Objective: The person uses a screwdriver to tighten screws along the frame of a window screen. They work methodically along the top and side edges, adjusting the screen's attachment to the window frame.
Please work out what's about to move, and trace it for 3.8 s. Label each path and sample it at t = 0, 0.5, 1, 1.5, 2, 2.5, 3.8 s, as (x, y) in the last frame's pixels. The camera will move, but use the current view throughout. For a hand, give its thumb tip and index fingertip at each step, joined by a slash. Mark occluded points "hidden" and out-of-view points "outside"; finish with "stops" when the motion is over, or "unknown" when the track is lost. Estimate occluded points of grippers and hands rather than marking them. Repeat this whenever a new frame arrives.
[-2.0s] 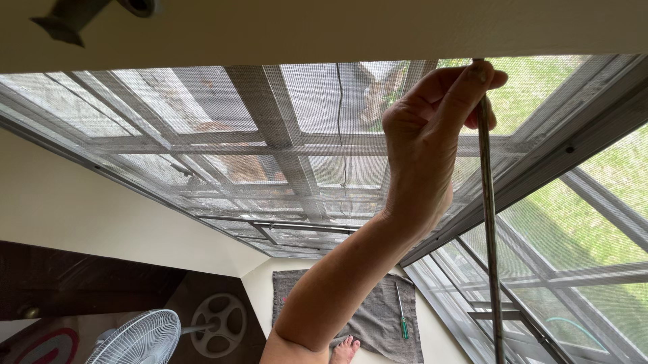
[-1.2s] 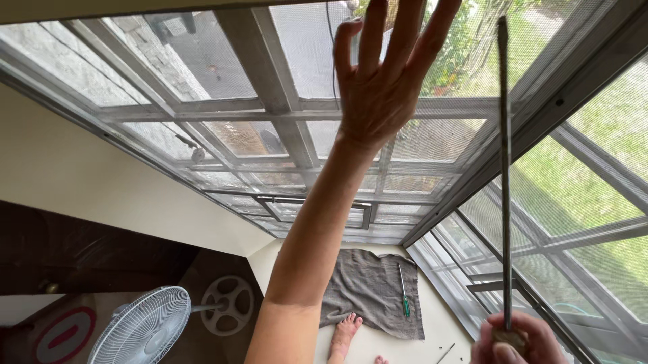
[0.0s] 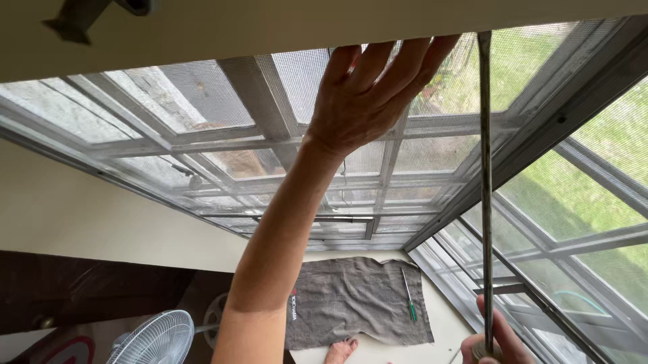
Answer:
long yellow-handled screwdriver: (487, 217) (511, 222) (507, 223) (503, 224) (509, 223) (513, 223) (532, 222)
left hand: (412, 56)/(446, 39) (425, 69)/(452, 46) (432, 77)/(456, 51) (442, 77)/(475, 54) (453, 76)/(497, 53) (459, 76)/(498, 53) (509, 86)/(534, 74)
right hand: (480, 352)/(484, 303) (499, 362)/(505, 318) unknown

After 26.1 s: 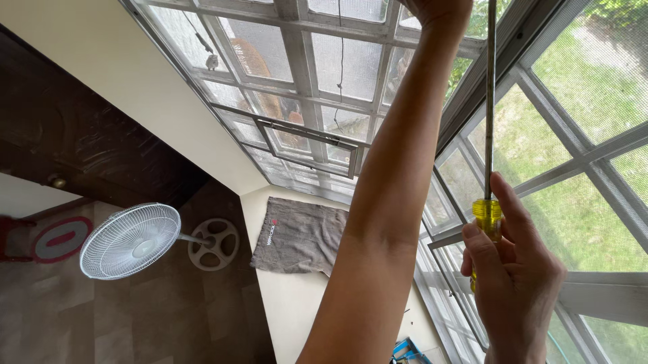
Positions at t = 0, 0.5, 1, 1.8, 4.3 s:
long yellow-handled screwdriver: (488, 157) (489, 164) (463, 181) (415, 329) (343, 193)
right hand: (472, 230)/(497, 181) (473, 233)/(497, 186) (453, 268)/(474, 228) (417, 351)/(421, 346) (347, 202)/(339, 191)

